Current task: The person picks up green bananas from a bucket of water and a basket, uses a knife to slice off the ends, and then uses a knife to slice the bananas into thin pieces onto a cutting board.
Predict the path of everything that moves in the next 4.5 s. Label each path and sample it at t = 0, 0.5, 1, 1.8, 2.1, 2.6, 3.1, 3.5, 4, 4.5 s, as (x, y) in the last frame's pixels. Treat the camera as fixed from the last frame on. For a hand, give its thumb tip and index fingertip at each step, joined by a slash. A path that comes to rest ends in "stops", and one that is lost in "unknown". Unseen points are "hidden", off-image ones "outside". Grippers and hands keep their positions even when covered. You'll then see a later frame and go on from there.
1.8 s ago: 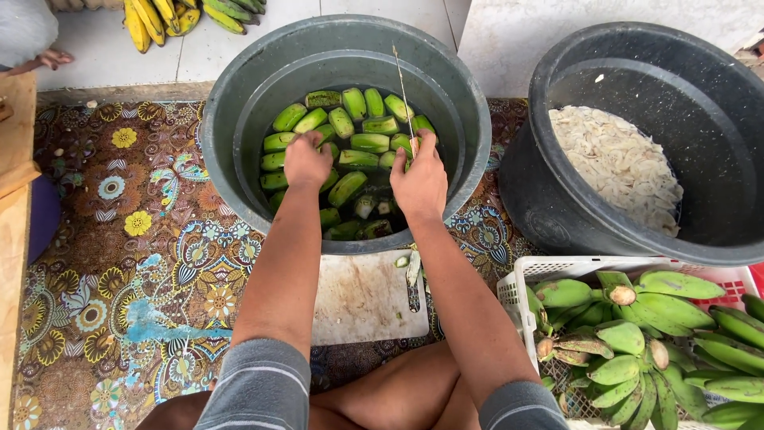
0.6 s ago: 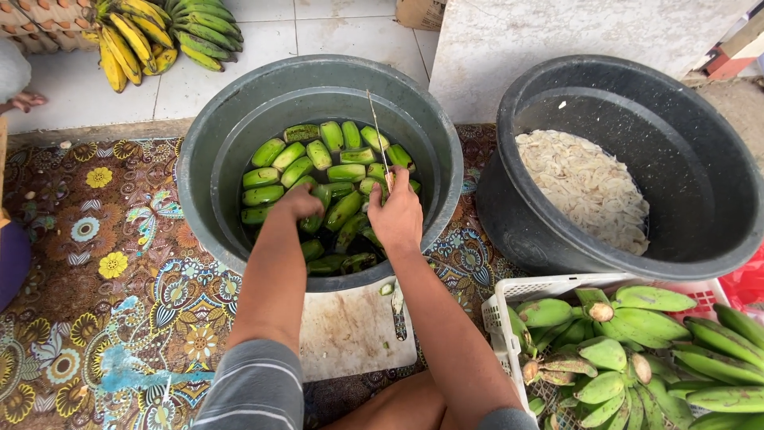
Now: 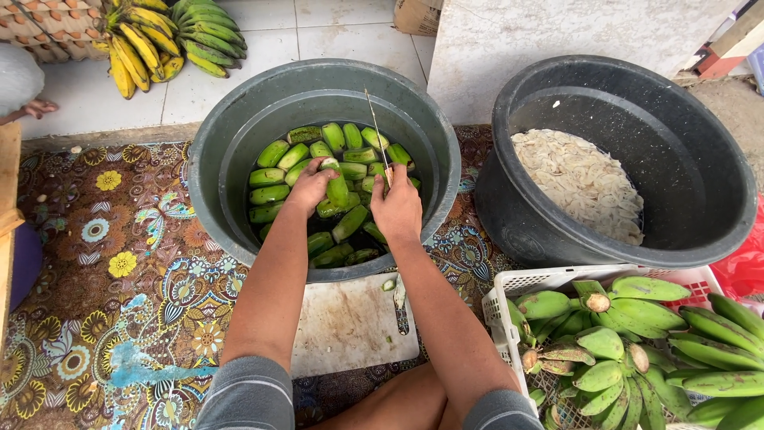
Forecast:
knife with wooden handle: (381, 148) (366, 217) (334, 341) (332, 347) (334, 347) (332, 347) (336, 344) (339, 345) (343, 349) (345, 351)
trimmed green banana: (334, 183) (294, 260) (302, 324) (301, 318) stops
left hand: (338, 174)/(330, 161) (301, 272)/(270, 243) (303, 327)/(289, 309) (298, 324)/(287, 305) stops
right hand: (382, 178)/(389, 172) (381, 256)/(367, 228) (342, 352)/(338, 354) (339, 356)/(338, 363) (340, 355)/(338, 361) (337, 355)/(339, 361) (342, 353)/(342, 358) (344, 354)/(345, 357) (352, 354)/(352, 359) (353, 356)/(354, 368)

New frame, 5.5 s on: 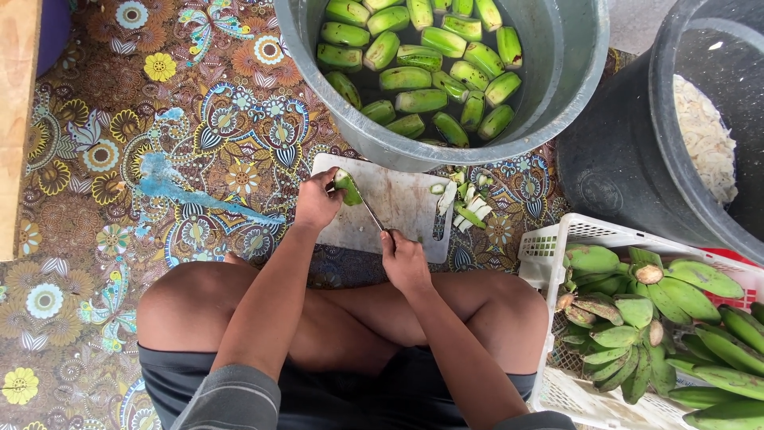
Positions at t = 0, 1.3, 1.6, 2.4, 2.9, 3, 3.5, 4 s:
knife with wooden handle: (378, 223) (381, 228) (384, 234) (406, 200) (428, 204) stops
trimmed green banana: (347, 188) (346, 186) (346, 187) (347, 208) (389, 209) (391, 215) (390, 210) (395, 203)
left hand: (341, 193)/(336, 170) (339, 191)/(333, 170) (338, 191)/(331, 169) (360, 222)/(340, 216) (394, 193)/(389, 216) (402, 197)/(385, 224) (382, 194)/(381, 228) (388, 207)/(386, 222)
right hand: (385, 237)/(385, 239) (389, 236)/(385, 243) (392, 241)/(388, 252) (406, 216)/(419, 200) (404, 189)/(404, 192) (408, 195)/(403, 192) (405, 195)/(389, 207) (417, 191)/(394, 208)

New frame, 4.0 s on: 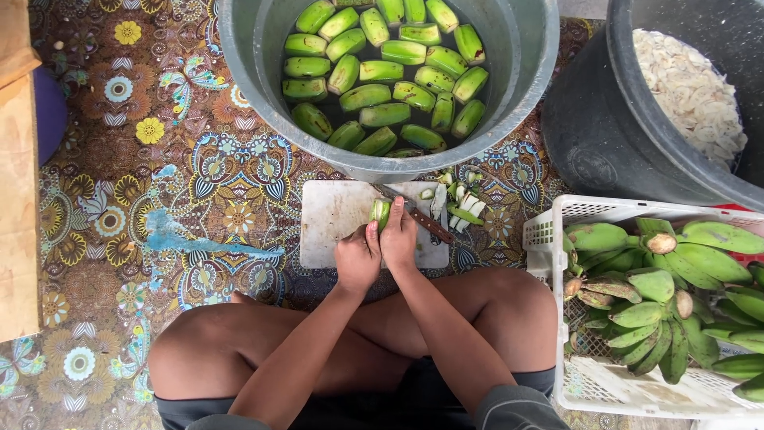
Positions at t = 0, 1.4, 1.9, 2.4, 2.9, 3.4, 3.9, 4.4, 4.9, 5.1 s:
trimmed green banana: (380, 217) (378, 216) (374, 215) (385, 215) (381, 213) (381, 215) (371, 220) (383, 218) (391, 224) (383, 241)
left hand: (371, 223)/(374, 237) (370, 212)/(375, 241) (364, 211)/(374, 238) (378, 218)/(377, 244) (368, 217)/(377, 243) (372, 209)/(381, 241) (359, 216)/(380, 246) (372, 221)/(380, 246) (387, 223)/(380, 224) (387, 253)/(383, 225)
right hand: (398, 202)/(381, 222) (398, 198)/(381, 219) (390, 195)/(380, 217) (405, 197)/(386, 218) (397, 191)/(383, 218) (396, 195)/(384, 223) (382, 196)/(378, 226) (400, 197)/(386, 227) (397, 194)/(390, 233) (377, 212)/(387, 243)

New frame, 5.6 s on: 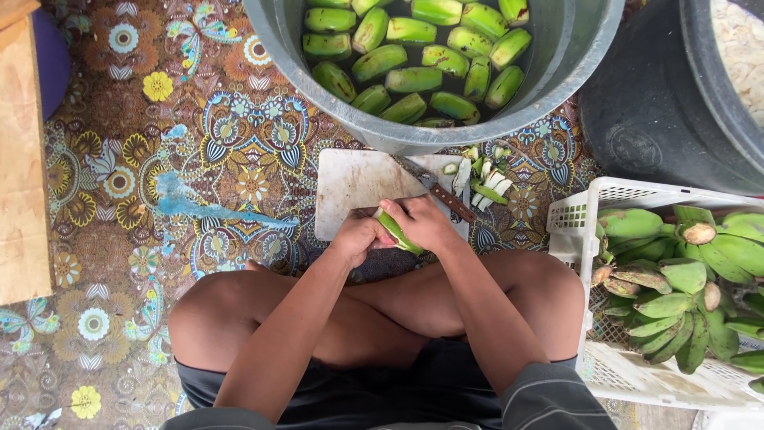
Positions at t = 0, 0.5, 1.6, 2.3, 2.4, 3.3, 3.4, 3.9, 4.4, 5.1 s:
trimmed green banana: (398, 231) (390, 234) (384, 215) (396, 204) (393, 199) (392, 198) (396, 200) (393, 198) (406, 197) (406, 200)
green banana peel: hidden hidden hidden hidden hidden hidden hidden (360, 199) (388, 198) (378, 198)
left hand: (393, 242)/(394, 219) (384, 245)/(386, 229) (401, 245)/(400, 222) (402, 194)/(397, 181) (392, 191)/(397, 195) (374, 182)/(377, 198) (390, 181)/(388, 192) (378, 203)/(386, 218) (408, 231)/(398, 196) (413, 232)/(407, 205)
right hand: (386, 201)/(401, 229) (376, 206)/(390, 230) (383, 181)/(391, 211) (411, 170)/(403, 207) (410, 171)/(400, 205) (388, 180)/(391, 199) (406, 170)/(394, 186) (408, 180)/(393, 186) (424, 167)/(393, 188) (407, 169)/(392, 196)

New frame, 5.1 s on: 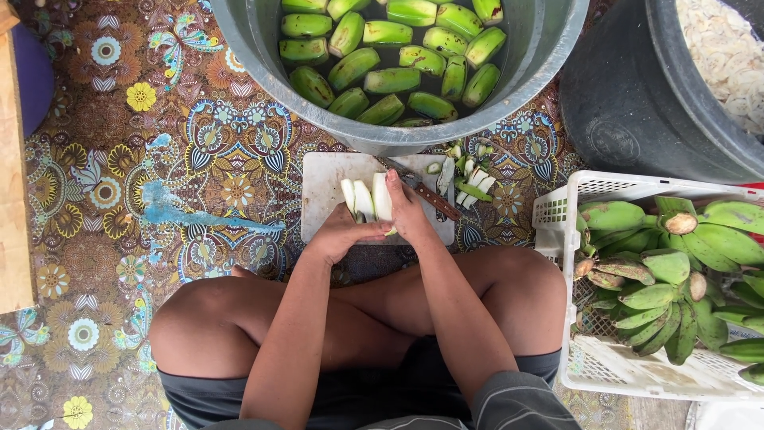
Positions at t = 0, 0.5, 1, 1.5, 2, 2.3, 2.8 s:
trimmed green banana: (383, 202) (378, 214) (394, 199) (438, 193) (449, 199) (421, 213) (397, 232)
green banana peel: (357, 201) (357, 210) (358, 201) (388, 177) (443, 176) stops
left hand: (391, 233)/(386, 207) (379, 240)/(377, 221) (383, 211)/(380, 203) (401, 179)/(396, 190) (440, 201)/(434, 200) (417, 221)/(418, 219) (388, 240)/(390, 232)
right hand: (382, 171)/(370, 198) (375, 177)/(372, 210) (403, 161)/(405, 177) (467, 167)/(451, 172) (481, 175)/(466, 172) (433, 178)/(416, 209) (391, 203)/(393, 217)

